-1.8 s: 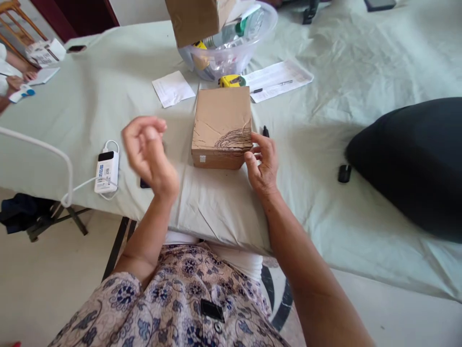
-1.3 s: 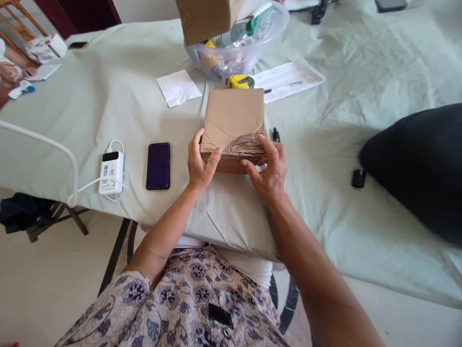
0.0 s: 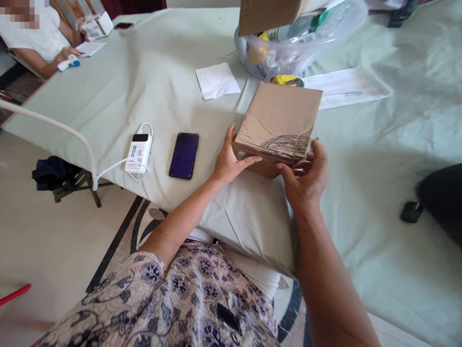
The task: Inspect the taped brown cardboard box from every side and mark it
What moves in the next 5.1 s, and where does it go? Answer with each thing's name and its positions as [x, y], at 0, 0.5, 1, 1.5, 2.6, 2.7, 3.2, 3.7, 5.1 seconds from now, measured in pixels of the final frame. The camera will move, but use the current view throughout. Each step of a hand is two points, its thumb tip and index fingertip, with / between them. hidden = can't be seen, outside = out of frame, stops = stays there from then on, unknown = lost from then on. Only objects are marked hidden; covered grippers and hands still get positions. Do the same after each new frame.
taped brown cardboard box with black scribbles: [279, 127] [279, 125] [284, 123] [287, 125] [284, 122] [284, 122] [278, 122] [275, 119] [300, 137]
left hand: [263, 155]/[234, 122] [246, 162]/[237, 138] [248, 159]/[243, 144] [257, 163]/[241, 131] [264, 158]/[227, 124] [269, 163]/[228, 124] [272, 166]/[229, 123] [270, 167]/[231, 124] [252, 172]/[247, 121]
right hand: [274, 164]/[306, 141] [269, 172]/[283, 167] [272, 169]/[287, 159] [268, 166]/[288, 160] [270, 168]/[288, 151] [268, 169]/[287, 152] [260, 170]/[278, 154] [255, 173]/[271, 154] [363, 165]/[391, 142]

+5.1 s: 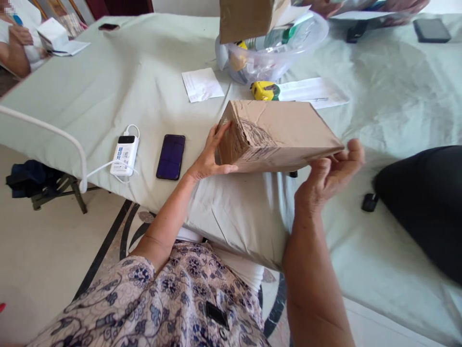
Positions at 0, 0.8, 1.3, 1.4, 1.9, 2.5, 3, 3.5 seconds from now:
taped brown cardboard box with black scribbles: [274, 138] [258, 140] [251, 131] [257, 131] [257, 131] [249, 128] stops
left hand: [234, 171]/[228, 123] [240, 153]/[216, 128] [228, 146]/[225, 129] [238, 155]/[239, 137] [250, 167]/[248, 149] [223, 146]/[227, 134] [229, 145]/[226, 133] [225, 142]/[220, 129]
right hand: [325, 161]/[346, 141] [289, 157]/[298, 157] [251, 170]/[250, 164] [247, 171]/[243, 165] [279, 157]/[275, 155] [270, 160]/[271, 164] [250, 169]/[261, 172] [247, 170]/[257, 175]

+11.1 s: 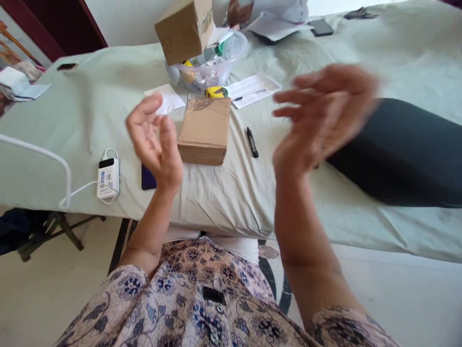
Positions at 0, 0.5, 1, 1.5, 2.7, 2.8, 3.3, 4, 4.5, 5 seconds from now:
taped brown cardboard box with black scribbles: [205, 131] [207, 130] [206, 129] [213, 132] [214, 124] [215, 124] [212, 126] [207, 123] [201, 135] [211, 128]
left hand: [164, 122]/[152, 110] [194, 142]/[178, 134] [209, 152]/[195, 137] [216, 161]/[200, 140] [193, 147]/[184, 143] [193, 143]/[182, 138] [205, 148]/[176, 138] [185, 144]/[169, 135] [172, 142]/[166, 143] [174, 141]/[169, 143]
right hand: [305, 104]/[295, 92] [222, 152]/[222, 136] [213, 159]/[207, 149] [228, 142]/[225, 137] [237, 142]/[244, 133] [234, 142]/[248, 126] [221, 149]/[249, 124] [242, 141]/[237, 134] [224, 152]/[228, 146] [238, 144]/[255, 121]

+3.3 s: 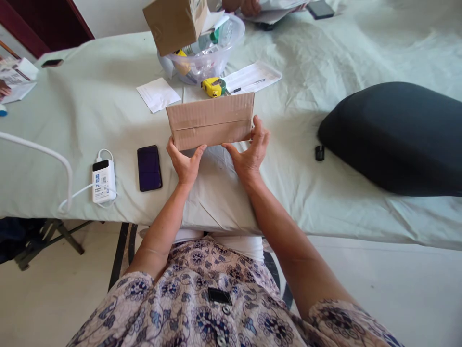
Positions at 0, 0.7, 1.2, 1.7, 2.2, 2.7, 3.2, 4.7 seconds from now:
taped brown cardboard box with black scribbles: [211, 120] [205, 117] [200, 130] [209, 123] [216, 123] [208, 121] [221, 123] [208, 127]
left hand: [203, 145]/[173, 135] [182, 141]/[164, 132] [168, 140]/[162, 142] [170, 139]/[165, 141] [178, 141]/[171, 138] [187, 143]/[162, 131] [206, 145]/[182, 139] [182, 139]/[171, 136]
right hand: [222, 145]/[250, 116] [244, 135]/[238, 128] [224, 148]/[228, 141] [240, 139]/[257, 113] [258, 137]/[256, 119] [237, 146]/[241, 129] [217, 150]/[247, 119] [253, 132]/[249, 130]

